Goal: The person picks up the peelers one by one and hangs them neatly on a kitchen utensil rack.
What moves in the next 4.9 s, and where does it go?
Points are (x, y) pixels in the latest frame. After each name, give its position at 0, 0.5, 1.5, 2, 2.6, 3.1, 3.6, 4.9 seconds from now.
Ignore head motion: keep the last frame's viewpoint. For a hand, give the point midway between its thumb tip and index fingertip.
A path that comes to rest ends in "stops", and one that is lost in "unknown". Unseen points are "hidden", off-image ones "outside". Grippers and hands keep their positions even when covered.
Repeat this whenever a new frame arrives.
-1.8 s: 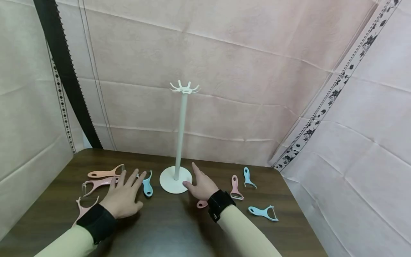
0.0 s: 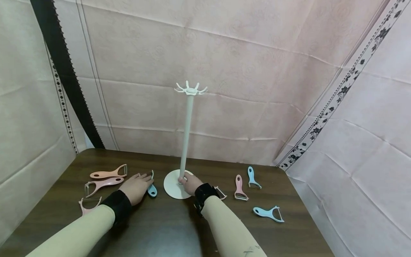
blue peeler: (151, 186) (148, 194) (153, 186) (164, 138) (174, 103) (180, 92) (182, 95) (183, 103)
left hand: (147, 185) (142, 192) (146, 186) (163, 142) (172, 106) (179, 100) (181, 103) (168, 121)

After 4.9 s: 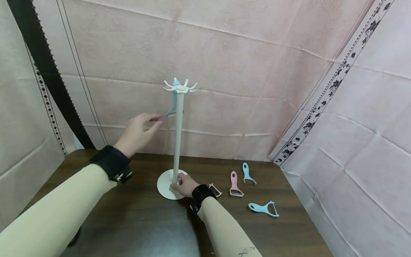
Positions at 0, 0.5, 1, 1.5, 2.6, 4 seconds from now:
pink peeler: (95, 184) (95, 184) (100, 183) (99, 184) (99, 189) (147, 119)
left hand: (159, 120) (113, 162) (98, 185) (96, 185) (97, 191) (145, 124)

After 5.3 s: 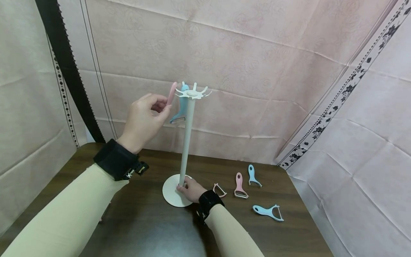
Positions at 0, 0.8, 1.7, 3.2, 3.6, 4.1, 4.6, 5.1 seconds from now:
pink peeler: (170, 101) (175, 105) (176, 109) stops
orange peeler: (116, 168) (116, 168) (116, 168) (111, 168) (112, 167) (115, 161) (119, 154) (123, 147)
left hand: (168, 105) (171, 113) (131, 147) (100, 176) (99, 176) unknown

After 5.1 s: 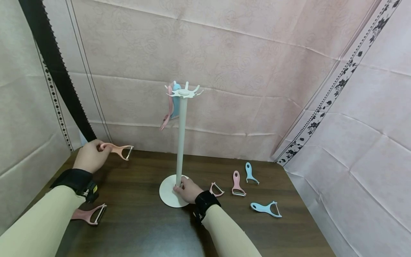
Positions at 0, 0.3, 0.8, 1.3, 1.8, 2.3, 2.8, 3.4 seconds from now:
orange peeler: (117, 149) (123, 138) (136, 127) (150, 121) (158, 118) (162, 115) stops
left hand: (106, 147) (111, 134) (127, 114) (145, 106) (154, 100) (157, 97) (161, 98) (162, 102)

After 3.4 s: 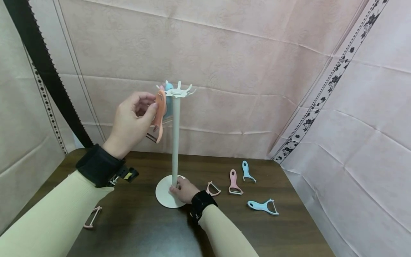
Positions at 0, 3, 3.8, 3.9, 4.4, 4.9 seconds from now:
pink peeler: (92, 217) (77, 216) (84, 205) (87, 197) (122, 163) (138, 144)
left hand: (154, 102) (75, 223) (83, 206) (87, 197) (119, 164) (136, 146)

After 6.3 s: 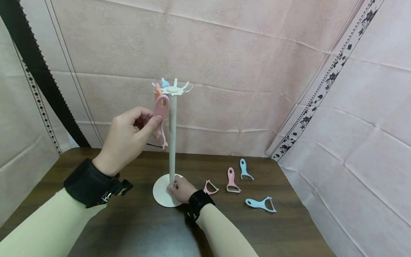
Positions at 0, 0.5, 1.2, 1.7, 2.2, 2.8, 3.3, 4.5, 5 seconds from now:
pink peeler: (160, 120) (164, 116) (165, 115) (166, 116) (167, 117) (173, 116) stops
blue peeler: (244, 170) (244, 170) (244, 170) (244, 170) (244, 170) (244, 170) (244, 170) (239, 172) (237, 175)
left hand: (157, 120) (162, 115) (163, 115) (163, 116) (154, 130) (155, 159) (174, 179) (174, 188) (175, 188)

